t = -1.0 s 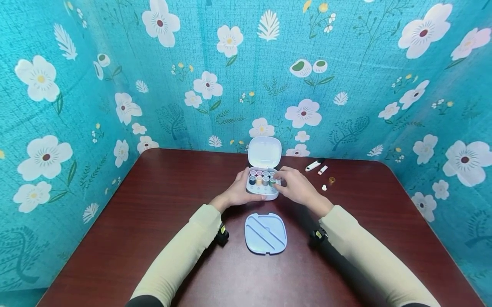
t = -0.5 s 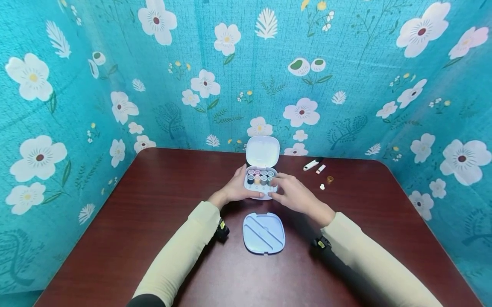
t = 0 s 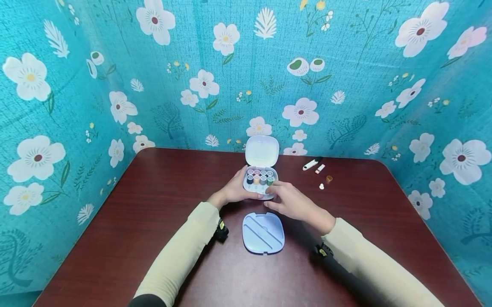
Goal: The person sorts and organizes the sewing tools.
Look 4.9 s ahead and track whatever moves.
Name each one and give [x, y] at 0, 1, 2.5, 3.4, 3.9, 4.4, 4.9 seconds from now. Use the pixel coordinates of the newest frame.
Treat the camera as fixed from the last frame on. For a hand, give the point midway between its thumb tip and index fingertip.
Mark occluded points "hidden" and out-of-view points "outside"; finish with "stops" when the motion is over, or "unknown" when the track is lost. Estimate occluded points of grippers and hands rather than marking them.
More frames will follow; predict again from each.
light blue divided tray: [263, 233] [263, 233] [263, 233] [263, 234] [264, 232] [264, 228] [267, 215]
right hand: [269, 201] [264, 217] [260, 230] [261, 230] [262, 228] [263, 224] [266, 210]

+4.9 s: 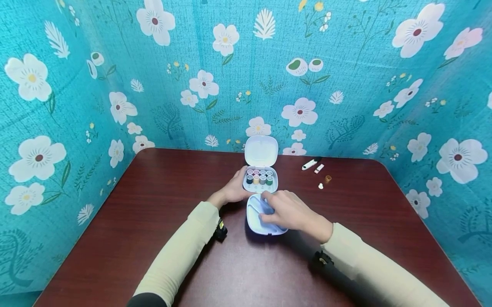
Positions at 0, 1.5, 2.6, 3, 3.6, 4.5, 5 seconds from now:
light blue divided tray: [266, 214] [266, 193] [264, 185] [263, 182] [262, 178] stops
right hand: [265, 209] [266, 188] [264, 179] [265, 177] [265, 173] stops

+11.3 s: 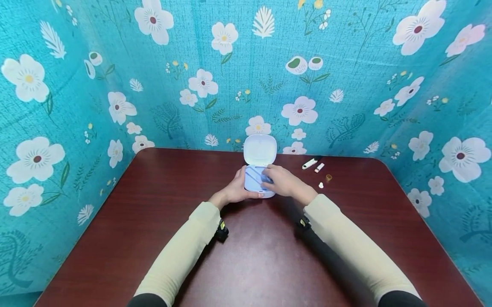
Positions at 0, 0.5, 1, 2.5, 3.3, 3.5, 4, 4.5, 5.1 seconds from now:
right hand: [265, 180] [268, 182] [270, 185] [296, 186] [318, 179] [324, 176] [331, 174] stops

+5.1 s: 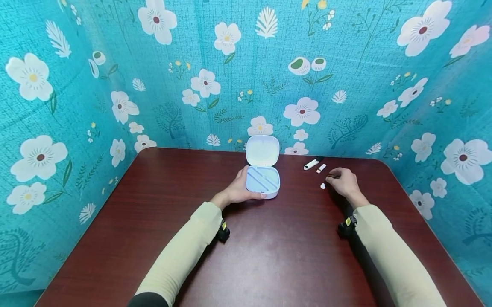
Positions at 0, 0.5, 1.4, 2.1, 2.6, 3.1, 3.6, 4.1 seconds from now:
small gold ring thimble: [330, 177] [330, 177] [326, 176] [314, 174] [307, 172] [301, 171] [294, 168] [282, 168]
right hand: [334, 176] [334, 177] [330, 175] [319, 173] [311, 171] [305, 170] [299, 168] [288, 167]

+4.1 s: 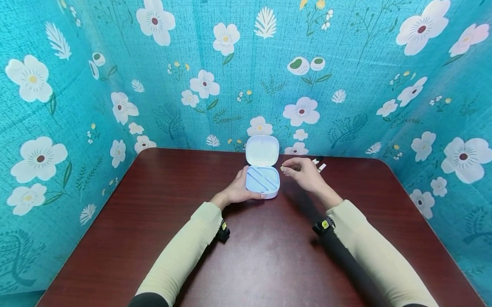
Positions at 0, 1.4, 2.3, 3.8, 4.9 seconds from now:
small gold ring thimble: [282, 168] [255, 175] [248, 178] stops
right hand: [287, 167] [259, 174] [251, 179] [287, 178] [329, 180]

